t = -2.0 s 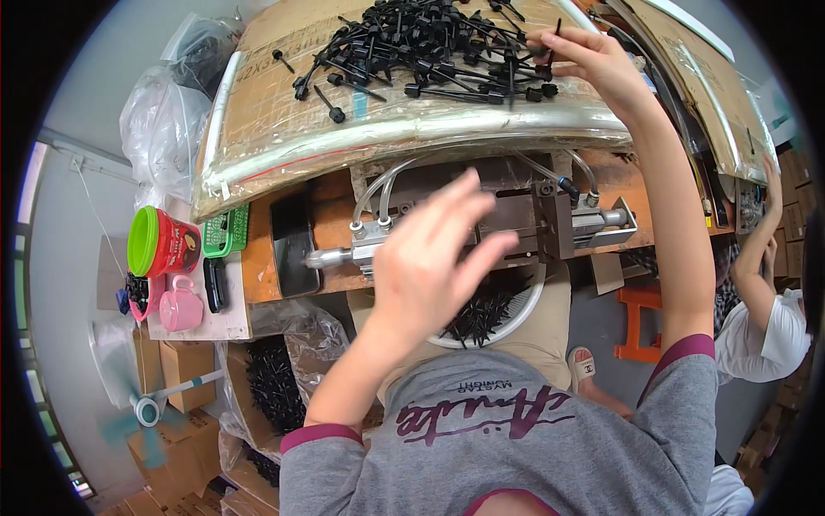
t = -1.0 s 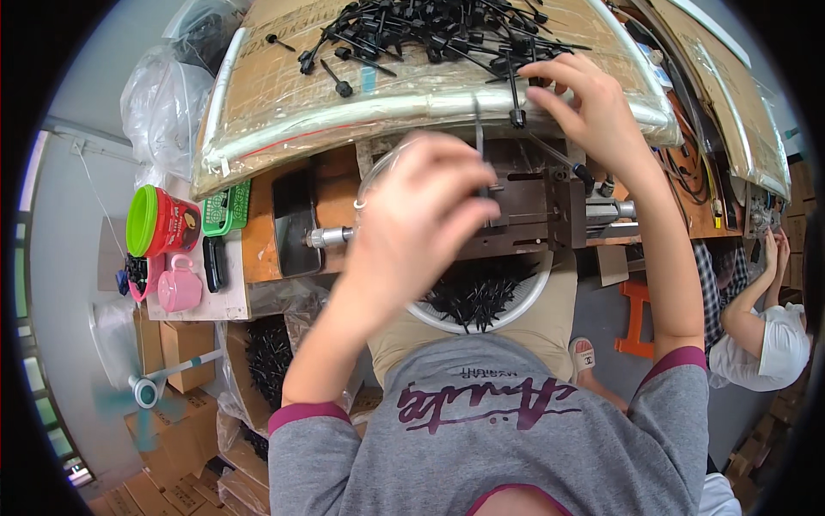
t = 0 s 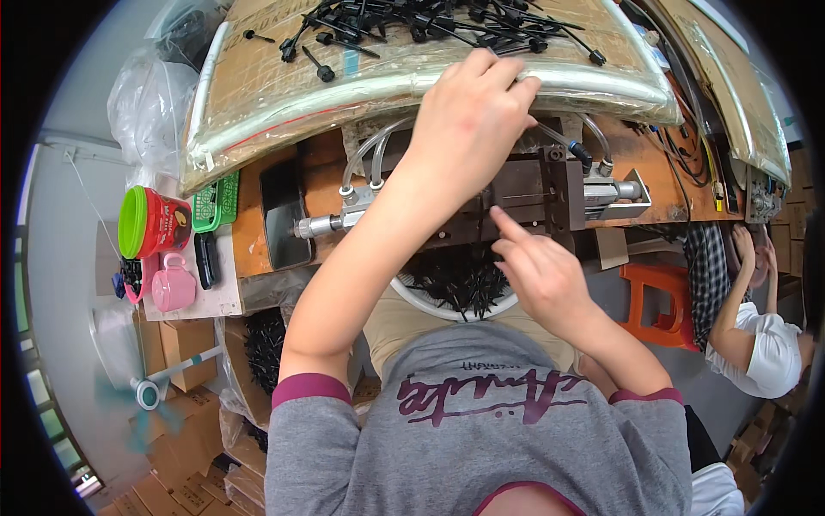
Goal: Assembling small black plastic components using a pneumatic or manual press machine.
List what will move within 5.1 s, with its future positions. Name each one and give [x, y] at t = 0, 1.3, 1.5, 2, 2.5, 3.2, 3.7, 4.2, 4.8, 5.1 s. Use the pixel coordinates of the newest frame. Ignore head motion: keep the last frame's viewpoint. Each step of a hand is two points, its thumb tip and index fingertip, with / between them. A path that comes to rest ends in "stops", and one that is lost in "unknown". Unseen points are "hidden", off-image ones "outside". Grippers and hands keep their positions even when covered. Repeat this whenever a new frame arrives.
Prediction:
black plastic pin: hidden [497, 81] [501, 204] [482, 199] hidden hidden hidden hidden hidden hidden
black plastic pin: hidden [496, 60] [486, 172] [564, 121] [580, 201] [477, 192] hidden hidden hidden hidden
black plastic pin: hidden hidden hidden hidden hidden [465, 46] [481, 200] hidden hidden hidden
black plastic pin: hidden hidden [512, 51] [512, 51] [512, 51] [512, 51] [510, 56] [537, 156] [476, 188] [484, 223]
left hand: [525, 112]/[531, 79] [492, 260]/[490, 224] [480, 213]/[472, 173] [486, 268]/[487, 248] [505, 232]/[497, 207] [468, 66]/[468, 53] [485, 272]/[486, 255] [502, 226]/[493, 199] [488, 41]/[488, 35] [477, 58]/[473, 41]
right hand: [508, 265]/[504, 251] [527, 73]/[518, 53] [525, 192]/[510, 155] [551, 147]/[541, 131] [567, 214]/[572, 179] [489, 262]/[491, 239] [531, 54]/[534, 45] [541, 197]/[542, 169] [490, 254]/[488, 242] [495, 204]/[502, 179]

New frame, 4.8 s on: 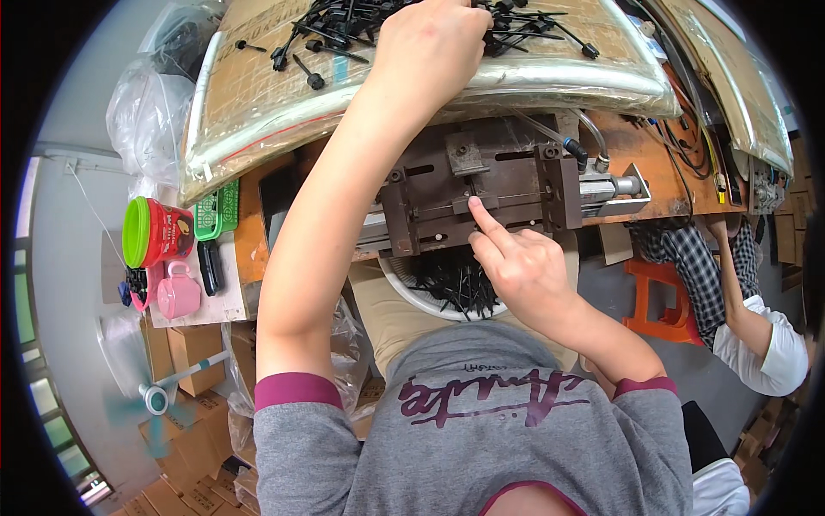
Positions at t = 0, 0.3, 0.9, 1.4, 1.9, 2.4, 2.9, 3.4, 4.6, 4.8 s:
black plastic pin: [470, 188] [476, 225] hidden hidden hidden hidden hidden hidden hidden hidden
black plastic pin: hidden [480, 51] [477, 179] [476, 194] hidden hidden hidden hidden hidden hidden
black plastic pin: hidden hidden [542, 43] [531, 33] [481, 157] [466, 234] [473, 193] [478, 207] hidden hidden
black plastic pin: hidden hidden hidden hidden hidden [554, 105] [547, 163] [507, 200] hidden hidden
black plastic pin: hidden hidden hidden hidden hidden hidden [594, 176] [534, 209] hidden hidden
left hand: [474, 39]/[474, 32] [464, 57]/[459, 40] [472, 234]/[476, 200] [482, 258]/[482, 239] [482, 190]/[481, 131] [482, 278]/[480, 242] [475, 261]/[481, 237] [505, 276]/[510, 247] [435, 47]/[456, 26] [422, 49]/[434, 34]
right hand: [488, 254]/[485, 242] [488, 205]/[493, 180] [532, 47]/[531, 35] [544, 41]/[546, 27] [532, 155]/[518, 125] [554, 117]/[557, 101] [543, 176]/[542, 169] [512, 230]/[506, 225] [499, 262]/[500, 248] [469, 265]/[472, 252]

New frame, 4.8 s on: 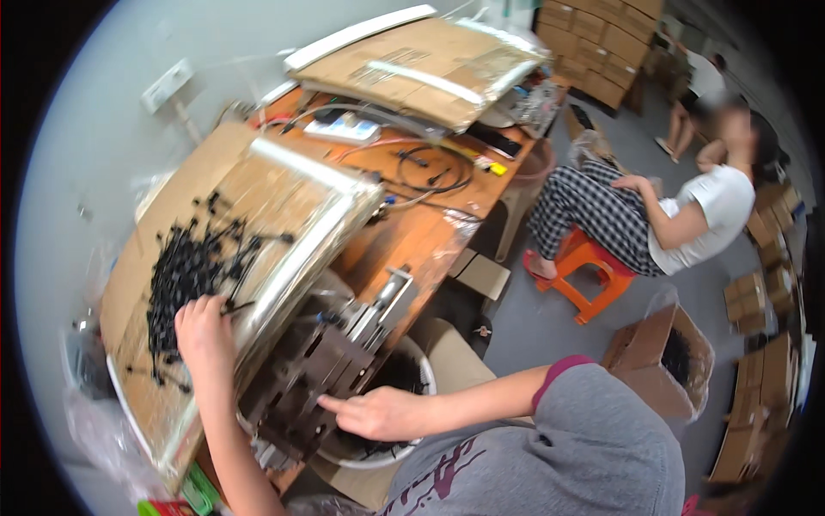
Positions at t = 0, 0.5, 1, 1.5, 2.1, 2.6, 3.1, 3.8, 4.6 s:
black plastic pin: [235, 307] [199, 330] [312, 416] [320, 380] hidden hidden hidden hidden hidden
black plastic pin: hidden hidden hidden [253, 319] [321, 386] hidden hidden hidden hidden
black plastic pin: hidden hidden hidden hidden hidden [215, 381] [318, 394] hidden hidden
black plastic pin: hidden hidden hidden hidden hidden hidden [192, 311] [228, 219] [320, 382]
left hand: [222, 316]/[219, 301] [206, 312]/[191, 282] [332, 440]/[315, 424] [362, 416]/[347, 407] [214, 312]/[200, 311] [245, 396]/[228, 385] [360, 429]/[345, 422] [337, 402]/[309, 390] [364, 417]/[349, 408]
right hand: [357, 425]/[351, 418] [347, 419]/[345, 414] [281, 360]/[275, 342] [255, 334]/[252, 308] [372, 417]/[358, 412] [250, 368]/[243, 349] [201, 313]/[188, 302] [212, 218]/[212, 215] [256, 283]/[248, 276]

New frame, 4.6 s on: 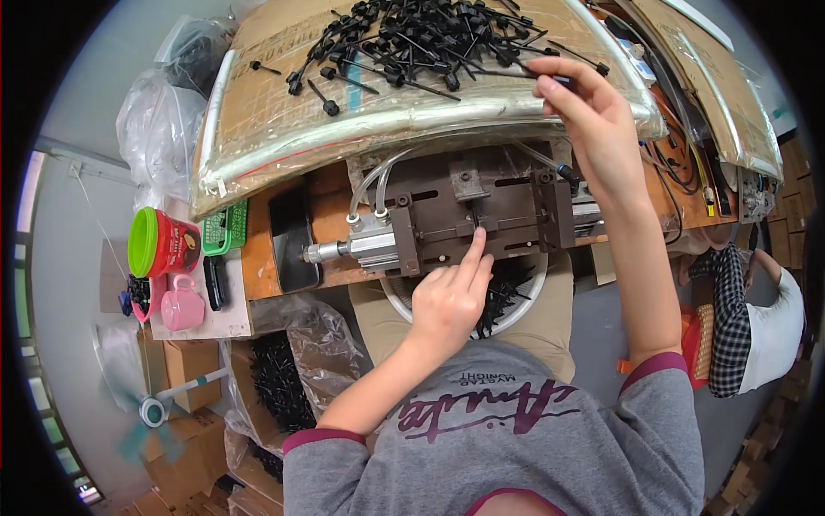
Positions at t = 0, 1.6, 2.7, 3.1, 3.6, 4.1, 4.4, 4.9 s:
black plastic pin: [522, 75] [476, 242] hidden hidden hidden hidden hidden hidden
black plastic pin: hidden hidden [496, 198] [476, 227] [477, 220] hidden hidden hidden
black plastic pin: hidden hidden [525, 180] [546, 164] [527, 230] [473, 216] [480, 248] hidden
black plastic pin: hidden hidden hidden hidden hidden [419, 84] [368, 93] [471, 224]
left hand: [484, 281]/[483, 263] [465, 289]/[459, 259] [477, 197]/[486, 172] [485, 290]/[483, 268] [485, 260]/[480, 238] [398, 84]/[402, 74] [383, 120]/[373, 100] [479, 289]/[478, 272]
right hand: [546, 82]/[534, 68] [486, 188]/[492, 169] [533, 193]/[543, 180] [546, 205]/[543, 180] [524, 263]/[527, 241] [493, 281]/[494, 272] [474, 198]/[482, 177] [433, 94]/[444, 79]

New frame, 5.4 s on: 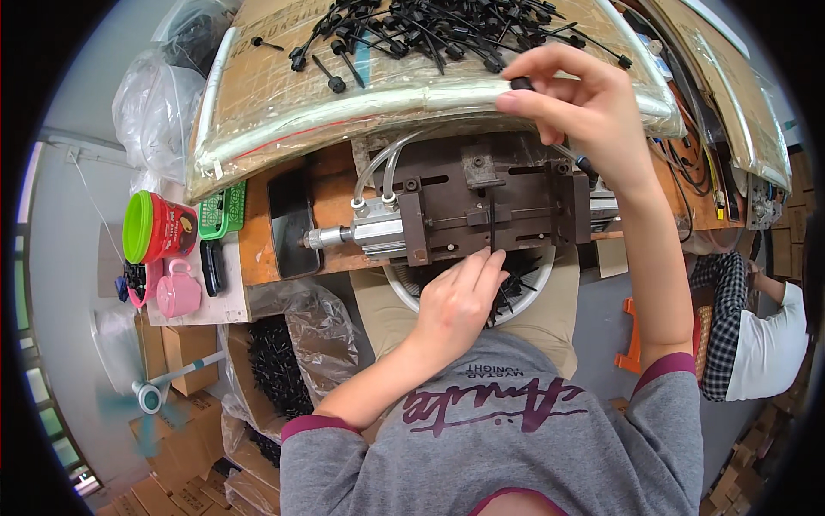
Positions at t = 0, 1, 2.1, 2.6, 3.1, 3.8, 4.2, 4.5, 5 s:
black plastic pin: [521, 85] [487, 213] hidden hidden hidden hidden hidden hidden hidden
black plastic pin: hidden hidden hidden [524, 38] [524, 68] [608, 199] [586, 243] [528, 227] [486, 203]
black plastic pin: hidden hidden hidden hidden [526, 201] [489, 218] [483, 199] [486, 202] hidden
left hand: [498, 279]/[499, 256] [495, 257]/[492, 237] [494, 281]/[489, 257] [497, 270]/[493, 250] [515, 115]/[515, 74] [490, 270]/[498, 246] [487, 268]/[490, 248] [487, 273]/[492, 253] [465, 332]/[470, 319]
right hand: [507, 106]/[507, 83] [539, 236]/[542, 210] [477, 48]/[478, 32] [540, 45]/[542, 27] [537, 71]/[528, 57] [633, 194]/[575, 174] [574, 277]/[587, 236] [531, 272]/[536, 251] [503, 265]/[505, 256]

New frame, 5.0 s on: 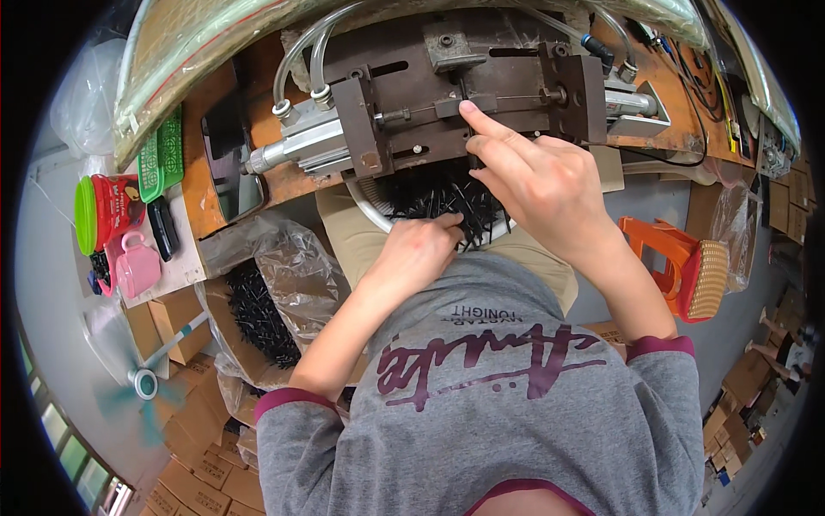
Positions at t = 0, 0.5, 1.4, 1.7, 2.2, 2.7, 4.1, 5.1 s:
black plastic pin: hidden hidden [505, 198] [472, 106] [465, 95] hidden hidden hidden
black plastic pin: hidden hidden hidden outside outside outside [463, 91] hidden
black plastic pin: hidden hidden hidden hidden hidden hidden outside [541, 109]
left hand: [450, 256]/[454, 240] [467, 241]/[471, 206] [496, 270]/[489, 210] [485, 201]/[480, 170] [481, 179]/[477, 152] [465, 30]/outside [488, 182]/[486, 134] [463, 104]/[469, 73]
right hand: [490, 171]/[493, 159] [518, 230]/[514, 218] [531, 118]/[517, 120] outside outside outside outside [534, 167]/[543, 141]

